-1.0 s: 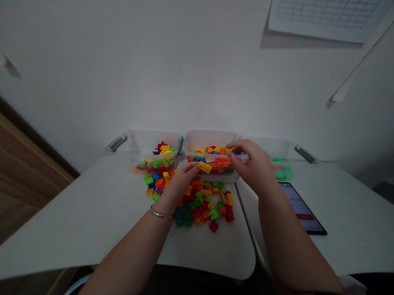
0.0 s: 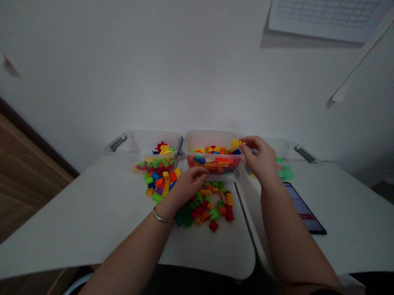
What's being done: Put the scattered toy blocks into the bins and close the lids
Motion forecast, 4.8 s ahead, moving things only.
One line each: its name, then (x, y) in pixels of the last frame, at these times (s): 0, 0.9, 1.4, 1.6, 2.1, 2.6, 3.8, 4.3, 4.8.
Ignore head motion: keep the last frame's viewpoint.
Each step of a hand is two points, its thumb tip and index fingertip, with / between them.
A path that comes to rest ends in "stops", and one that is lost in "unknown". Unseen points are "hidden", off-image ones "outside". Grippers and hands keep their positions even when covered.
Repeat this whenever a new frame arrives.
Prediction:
yellow-orange block: (206, 192) (206, 192) (206, 192) (206, 192) (209, 191) (212, 186) hidden hidden hidden
left hand: (208, 175)/(209, 175) (206, 186)/(207, 186) (204, 189)/(205, 188) (203, 190)/(205, 187) (203, 190)/(204, 190) (205, 189)/(210, 184) (202, 182)/(205, 182) (201, 182)/(204, 182) (197, 182)/(201, 182)
right hand: (243, 146)/(240, 141) (233, 149)/(231, 145) (218, 185)/(214, 185) (213, 187)/(212, 191) (215, 188)/(213, 188) (217, 186)/(213, 182) (216, 162)/(214, 151) (220, 168)/(217, 167) (211, 180)/(209, 184)

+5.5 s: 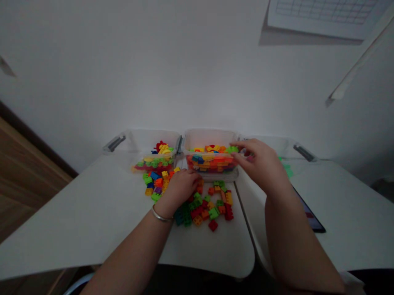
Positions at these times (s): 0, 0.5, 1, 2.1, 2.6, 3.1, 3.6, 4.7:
small orange block: (211, 191) (211, 191) (211, 191) hidden (202, 182) (244, 145) hidden hidden
left hand: (196, 181)/(201, 180) (197, 181)/(201, 180) (207, 187)/(211, 186) (196, 175)/(199, 177) stops
right hand: (234, 152)/(229, 146) (240, 150)/(236, 149) (232, 153)/(232, 149) (211, 185)/(207, 188) (210, 183)/(208, 184) (244, 147)/(241, 142) (242, 150)/(240, 148) (222, 181)/(221, 180)

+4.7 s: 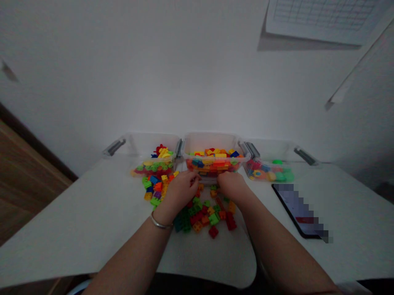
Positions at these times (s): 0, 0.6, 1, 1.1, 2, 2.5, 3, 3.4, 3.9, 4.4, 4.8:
small yellow block: (214, 193) (214, 193) (214, 193) (214, 193) (214, 193) (224, 173) (235, 152) hidden hidden hidden hidden
right hand: (221, 187)/(221, 185) (243, 149)/(242, 135) (235, 150)/(236, 154) (234, 151)/(235, 156) (218, 186)/(216, 186) (214, 192)/(213, 189) (240, 153)/(234, 149) (233, 157)/(226, 156) (227, 162)/(223, 161) (215, 185)/(211, 187) (216, 184)/(213, 187)

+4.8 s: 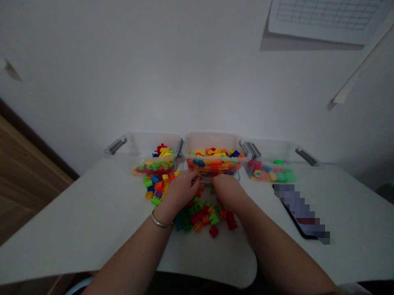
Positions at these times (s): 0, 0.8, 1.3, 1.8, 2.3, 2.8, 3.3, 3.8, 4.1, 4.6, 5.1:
light green block: (213, 189) (241, 149) (236, 152) hidden hidden hidden hidden hidden hidden hidden hidden
light green square block: (228, 198) (228, 198) (228, 198) (228, 198) (228, 198) (219, 187) (210, 184) (234, 153) stops
small red block: (234, 197) (234, 197) (234, 197) (234, 197) (234, 197) (234, 197) (234, 197) (234, 197) (234, 197) (234, 197) (218, 193)
right hand: (218, 184)/(215, 187) (245, 152)/(242, 146) (240, 152)/(239, 150) (238, 162)/(233, 162) (233, 200)/(228, 194) (223, 195)/(217, 190) (217, 184)/(210, 182) (237, 155)/(237, 150) (235, 155)/(233, 153) (223, 180)/(219, 180) (220, 190)/(218, 190)

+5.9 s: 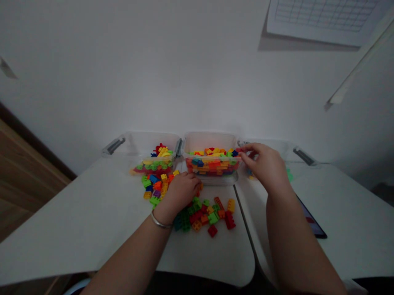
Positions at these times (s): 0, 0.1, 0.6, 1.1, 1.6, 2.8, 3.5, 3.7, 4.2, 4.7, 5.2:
yellow-orange rectangular block: (231, 205) (231, 205) (231, 205) (231, 205) (231, 205) (231, 205) (231, 205) (231, 205) (223, 197) (223, 198) (220, 192)
right hand: (241, 153)/(239, 151) (241, 153)/(240, 151) (237, 155)/(235, 151) (208, 183)/(203, 185) (208, 186)/(204, 189) (231, 153)/(230, 153) (234, 197)/(227, 193) (236, 205)/(227, 197) (230, 190)/(216, 192) (227, 194)/(215, 191) (222, 198)/(218, 191)

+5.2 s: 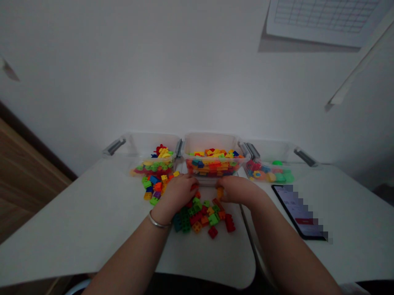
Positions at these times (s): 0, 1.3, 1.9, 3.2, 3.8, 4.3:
yellow-orange rectangular block: (220, 193) (236, 154) (236, 154) hidden hidden hidden
bright orange block: (197, 193) (196, 190) (210, 176) hidden (231, 153) (231, 153)
left hand: (195, 187)/(197, 186) (194, 191)/(197, 187) (203, 179)/(202, 178) (194, 192)/(200, 191) (196, 193)/(201, 192) (198, 194)/(201, 193)
right hand: (222, 199)/(218, 191) (219, 169)/(216, 168) (210, 178)/(208, 174) (240, 152)/(237, 153) (233, 157)/(230, 152) (215, 179)/(212, 179)

